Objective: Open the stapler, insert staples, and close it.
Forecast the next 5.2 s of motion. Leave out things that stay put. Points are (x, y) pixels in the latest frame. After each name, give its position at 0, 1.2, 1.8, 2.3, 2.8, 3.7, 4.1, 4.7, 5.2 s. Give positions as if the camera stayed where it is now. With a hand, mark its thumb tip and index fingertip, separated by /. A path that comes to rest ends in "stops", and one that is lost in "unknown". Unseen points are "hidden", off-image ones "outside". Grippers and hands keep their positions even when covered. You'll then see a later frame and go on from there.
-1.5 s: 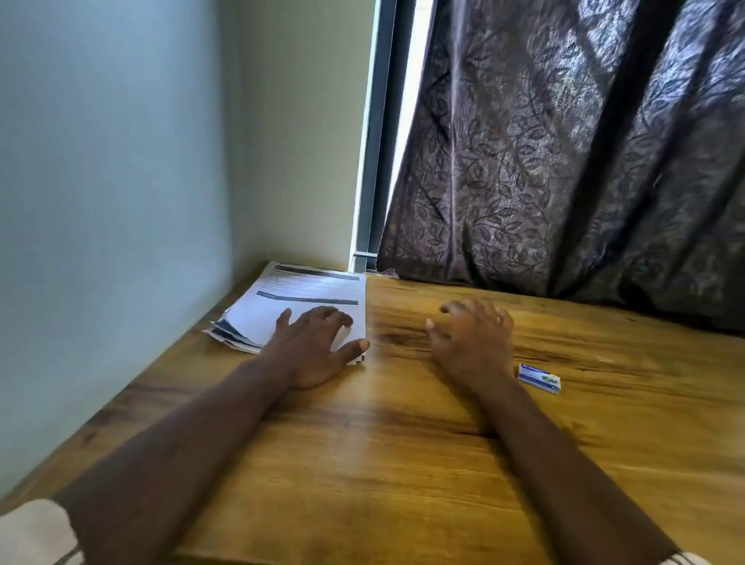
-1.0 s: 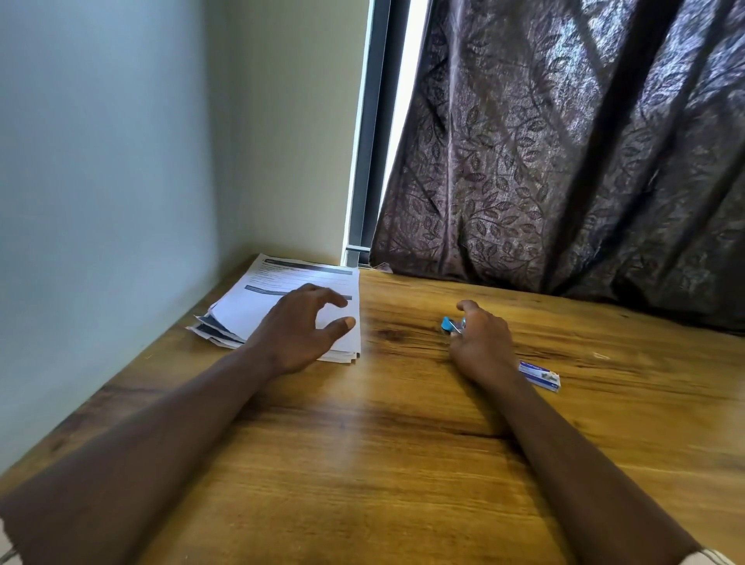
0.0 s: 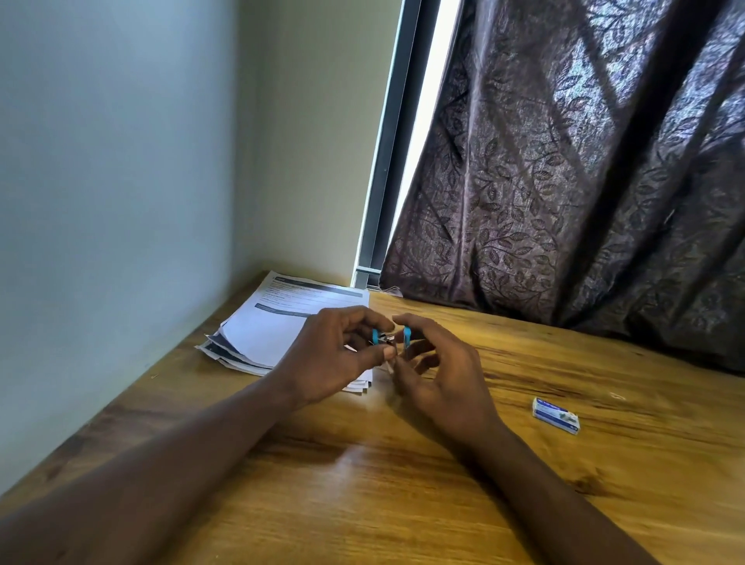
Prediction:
small metal stapler with blue tips: (391, 344) (410, 345) (415, 344) (407, 313) (419, 331) (404, 397) (407, 409) (400, 409) (409, 399)
left hand: (391, 349)/(393, 326) (398, 341)/(404, 320) (408, 338)/(417, 318) (353, 292)/(357, 284) (376, 340)/(381, 318) (419, 352)/(430, 337) (418, 359)/(425, 351) (413, 375)/(421, 374) (422, 377)/(429, 368)
right hand: (389, 351)/(393, 314) (404, 338)/(408, 331) (411, 337)/(415, 327) (479, 313)/(475, 295) (485, 317)/(477, 299) (439, 316)/(413, 316) (431, 327)/(409, 332) (426, 339)/(407, 348) (445, 330)/(423, 338)

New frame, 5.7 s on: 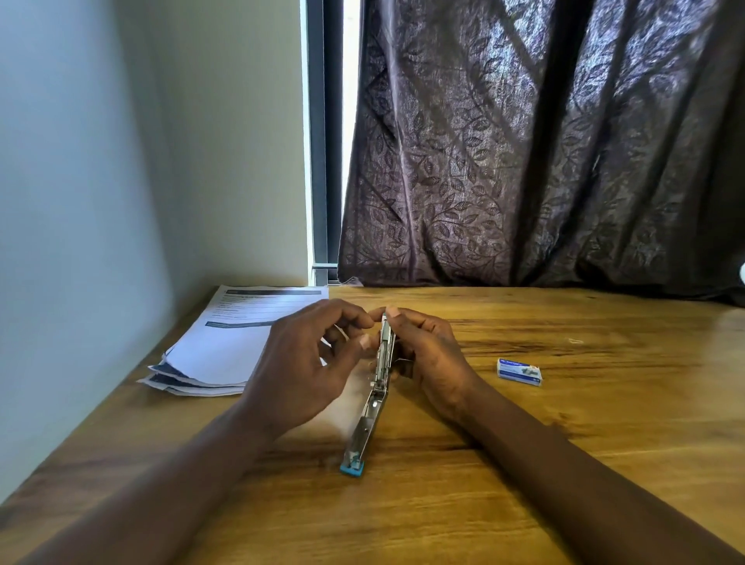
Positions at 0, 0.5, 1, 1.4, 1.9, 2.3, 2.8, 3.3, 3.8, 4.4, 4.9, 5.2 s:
small metal stapler with blue tips: (376, 393) (367, 405) (373, 398) (373, 400) (373, 406) (388, 417) (388, 419) (425, 402) (423, 402) (432, 417) (434, 423) (434, 423)
blue and white staple box: (519, 372) (519, 372) (519, 372) (519, 372) (519, 372) (519, 372) (519, 372) (519, 372) (519, 372) (519, 372) (489, 368) (468, 366)
left hand: (363, 338)/(368, 323) (374, 361)/(381, 331) (373, 374)/(396, 350) (376, 374)/(386, 341) (373, 383)/(388, 370) (383, 397)/(388, 387) (376, 378)/(376, 377) (379, 391)/(386, 386) stops
right hand: (388, 310)/(367, 320) (378, 321)/(357, 335) (391, 317)/(373, 329) (385, 318)/(367, 332) (385, 322)/(368, 336) (371, 335)/(363, 349) (373, 333)/(365, 348) (407, 324)/(402, 338) (406, 321)/(400, 334) (414, 345)/(421, 361) (492, 360)/(491, 342) (479, 358)/(469, 338)

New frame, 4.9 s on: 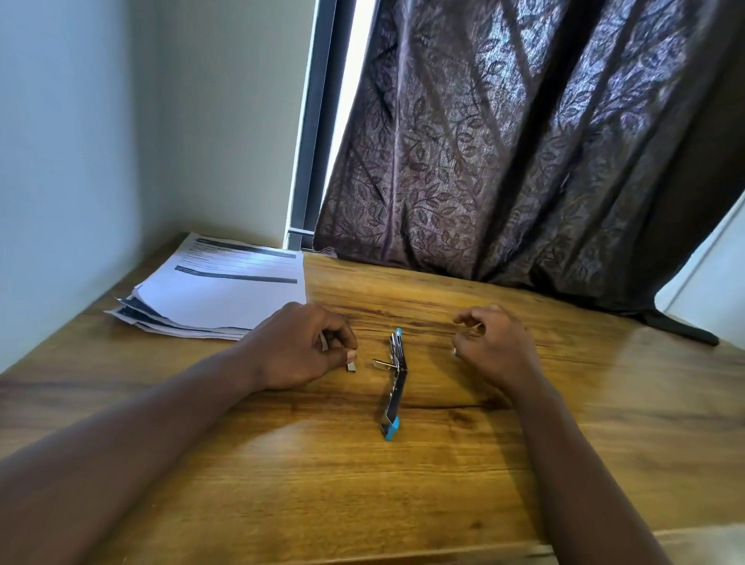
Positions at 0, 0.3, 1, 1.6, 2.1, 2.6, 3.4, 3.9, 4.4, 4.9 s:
blue and white staple box: (449, 342) (431, 336) (389, 323) (361, 296) (365, 304) (370, 306) (374, 304) (376, 304) (371, 310) (375, 305)
left hand: (355, 353)/(359, 344) (354, 349)/(358, 343) (390, 345)/(389, 301) (347, 298)/(342, 279) (341, 299)/(346, 283) (337, 286)/(346, 282) (343, 301)/(344, 282) (342, 293)/(346, 288) (339, 300)/(340, 300) (338, 287)/(336, 287)
right hand: (451, 338)/(452, 323) (440, 335)/(434, 316) (396, 296)/(398, 307) (385, 308)/(378, 280) (381, 317)/(373, 294) (384, 317)/(378, 298) (389, 317)/(382, 298) (390, 316)/(385, 296) (387, 319)/(381, 302) (395, 316)/(380, 300)

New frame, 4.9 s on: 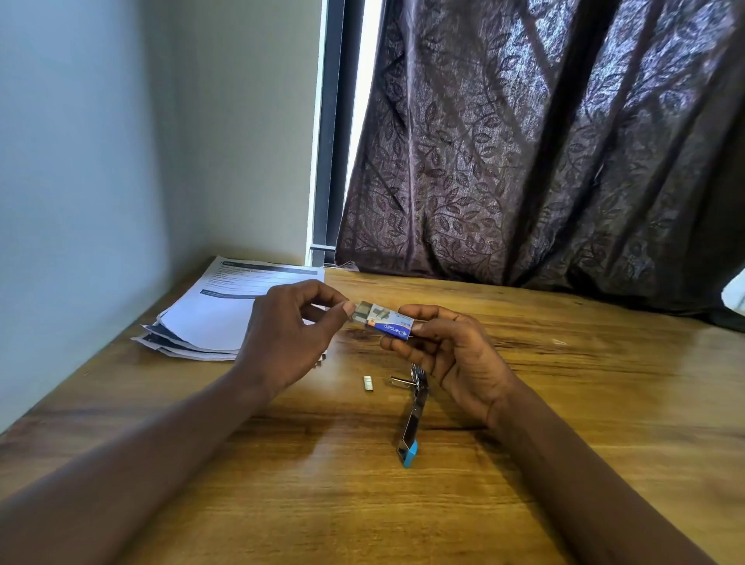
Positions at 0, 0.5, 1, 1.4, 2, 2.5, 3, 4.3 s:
blue and white staple box: (388, 320) (413, 302) (410, 310) (409, 315) (396, 322) (381, 332) (378, 334) (383, 327)
short strip of staples: (368, 382) (368, 382) (368, 382) (369, 379) (371, 332) hidden hidden hidden
stubby strip of staples: hidden (357, 340) (351, 356) (347, 369) stops
left hand: (349, 303)/(348, 304) (359, 341)/(355, 335) (357, 367)/(357, 361) (376, 380)/(375, 363) (367, 339)/(370, 326) (352, 317)/(349, 310) (349, 311)/(350, 311) (353, 320)/(357, 304)
right hand: (410, 330)/(395, 315) (435, 298)/(423, 299) (430, 309)/(420, 308) (429, 313)/(418, 311) (410, 325)/(407, 315) (392, 344)/(390, 323) (388, 346)/(387, 324) (397, 339)/(394, 322)

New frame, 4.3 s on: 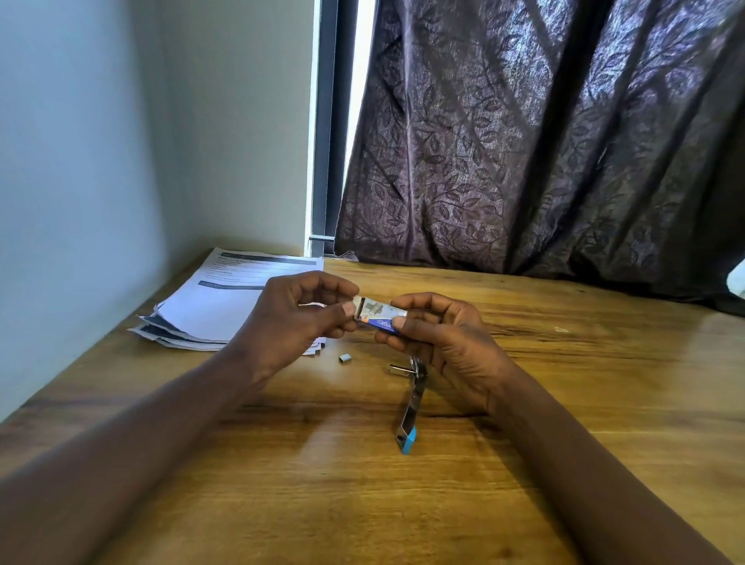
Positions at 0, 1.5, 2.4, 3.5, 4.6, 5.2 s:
small metal stapler with blue tips: (417, 389) (417, 389) (417, 389) (368, 365) (366, 369) (365, 371)
blue and white staple box: (381, 315) (405, 306) hidden (462, 340) stops
left hand: (350, 309)/(354, 293) (363, 349)/(364, 332) (342, 346)/(358, 341) (359, 321)/(366, 309) (366, 332)/(368, 325) (361, 327)/(357, 309)
right hand: (395, 327)/(392, 310) (421, 320)/(411, 299) (427, 305)/(448, 336) (371, 351)/(379, 304) (366, 354)/(371, 310) (365, 355)/(363, 314)

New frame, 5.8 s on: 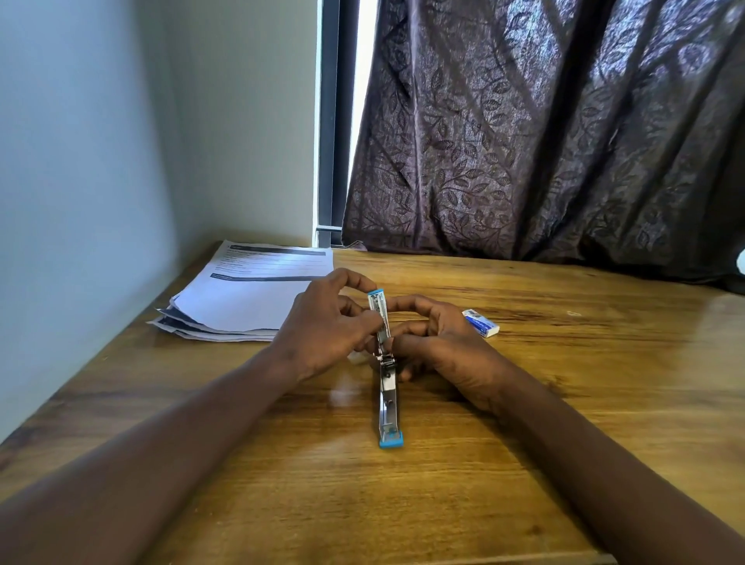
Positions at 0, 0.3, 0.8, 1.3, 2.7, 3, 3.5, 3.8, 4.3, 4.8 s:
small metal stapler with blue tips: (387, 363) (395, 369) (406, 367) (405, 365) (400, 369) (416, 352) (409, 299) (395, 295) stops
left hand: (379, 319)/(375, 287) (389, 326)/(390, 289) (399, 354)/(407, 284) (395, 359)/(413, 282) (395, 343)/(402, 286) (414, 380)/(429, 289) (399, 314)/(389, 276) (387, 315)/(391, 289) (383, 312)/(395, 293) (396, 322)/(395, 302)
right hand: (383, 346)/(377, 311) (383, 341)/(380, 313) (404, 312)/(398, 315) (408, 313)/(406, 323) (410, 299)/(408, 287) (432, 291)/(429, 286) (417, 312)/(419, 276) (395, 317)/(404, 269) (402, 311)/(407, 279) (402, 303)/(406, 282)

